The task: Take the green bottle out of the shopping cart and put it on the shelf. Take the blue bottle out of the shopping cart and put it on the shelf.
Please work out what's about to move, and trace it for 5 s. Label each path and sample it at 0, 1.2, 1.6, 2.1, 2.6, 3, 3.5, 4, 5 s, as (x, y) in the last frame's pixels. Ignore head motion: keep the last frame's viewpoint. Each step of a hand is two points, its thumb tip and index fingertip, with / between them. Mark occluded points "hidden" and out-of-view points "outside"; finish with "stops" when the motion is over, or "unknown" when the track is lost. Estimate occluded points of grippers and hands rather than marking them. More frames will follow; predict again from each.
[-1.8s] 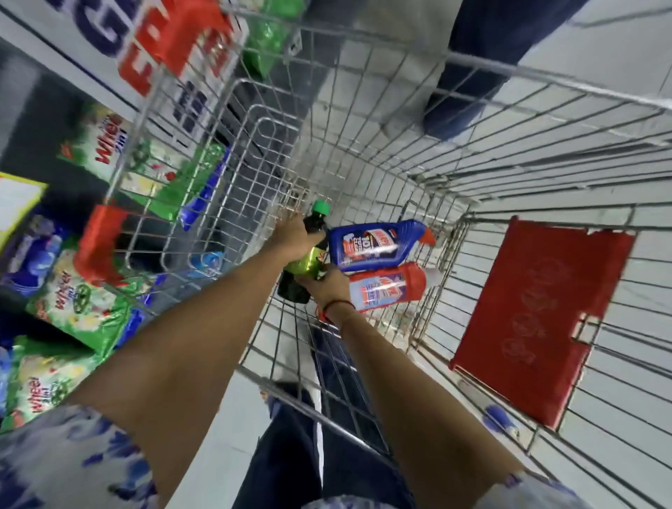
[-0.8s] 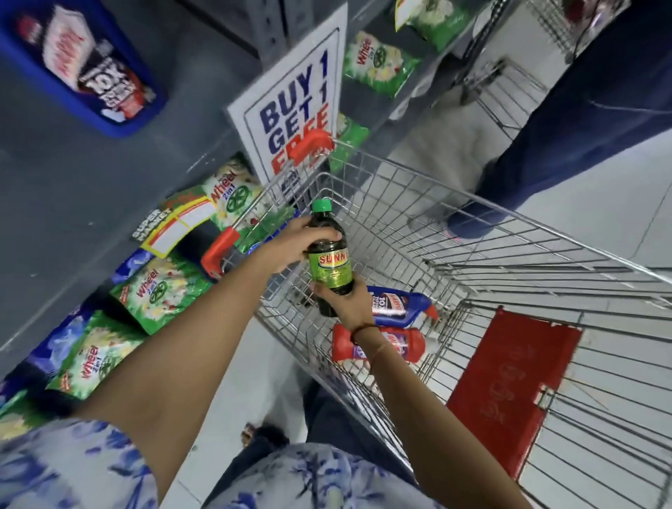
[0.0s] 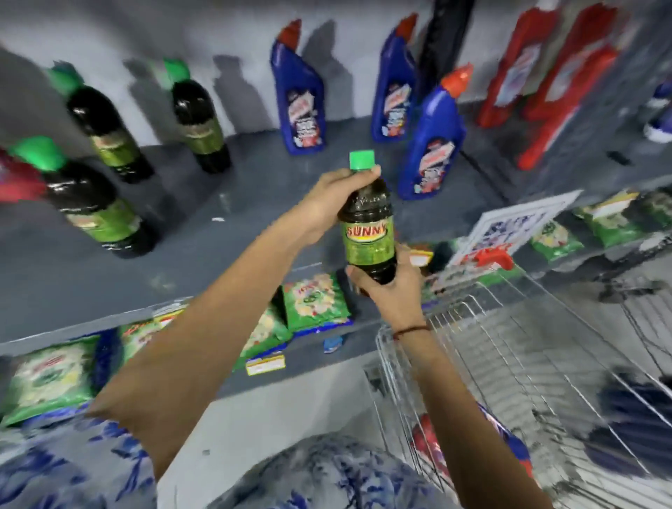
dark Sunny bottle with green cap and label: (368, 222) (183, 182) stops
blue Harpic bottle with orange cap: (508, 439) (508, 439) (508, 439) (490, 423) (482, 429) (487, 388) (517, 339) (422, 235) (330, 166)
left hand: (379, 175)/(379, 184) (241, 197)/(232, 183) (455, 333)/(456, 325) (472, 419)/(473, 392) (470, 440)/(463, 407) (481, 420)/(475, 402) (514, 395)/(505, 361) (429, 299)/(418, 262) (348, 219)/(318, 200)
right hand: (348, 271)/(373, 250) (350, 252)/(359, 244) (486, 403)/(490, 406) (515, 434)/(508, 449) (502, 417)/(497, 435) (507, 378)/(511, 378) (544, 324)/(551, 314) (438, 221)/(449, 199) (406, 196)/(410, 182)

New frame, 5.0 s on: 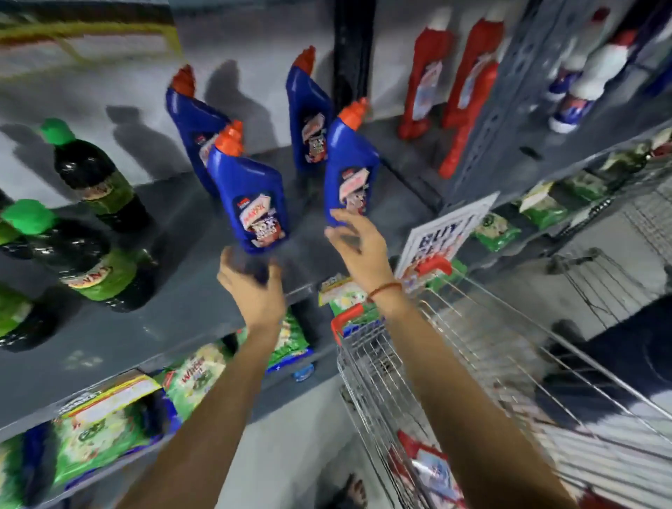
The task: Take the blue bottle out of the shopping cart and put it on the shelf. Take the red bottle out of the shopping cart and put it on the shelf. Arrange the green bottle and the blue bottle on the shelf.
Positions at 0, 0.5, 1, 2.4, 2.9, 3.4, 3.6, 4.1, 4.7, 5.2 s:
red Harpic bottle with white cap: (433, 472) (433, 472) (450, 483) (425, 350) (75, 350) outside outside outside outside outside
left hand: (276, 264)/(242, 248) (452, 427)/(448, 399) (434, 488)/(439, 454) (447, 395)/(431, 365) (132, 386)/(86, 361) outside outside outside outside outside

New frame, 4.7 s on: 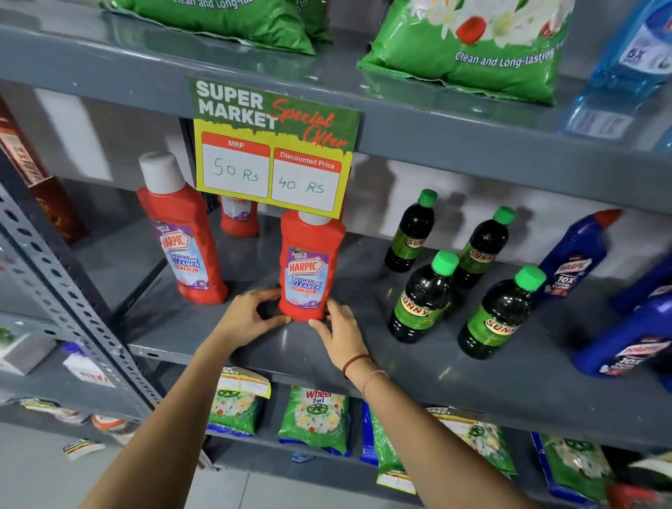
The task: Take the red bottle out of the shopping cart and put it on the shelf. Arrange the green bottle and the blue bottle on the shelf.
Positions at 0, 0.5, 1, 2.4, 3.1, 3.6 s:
red Harpic bottle with white cap: (309, 262) (303, 263) (295, 282) stops
left hand: (292, 318)/(289, 295) (291, 322)/(279, 295) (420, 383)/(417, 365) (490, 377)/(474, 354) (593, 374)/(578, 353) (575, 390)/(561, 371)
right hand: (312, 319)/(320, 299) (309, 323)/(320, 299) (474, 363)/(485, 359) (536, 374)/(543, 357) (601, 378)/(621, 352) (622, 399)/(631, 391)

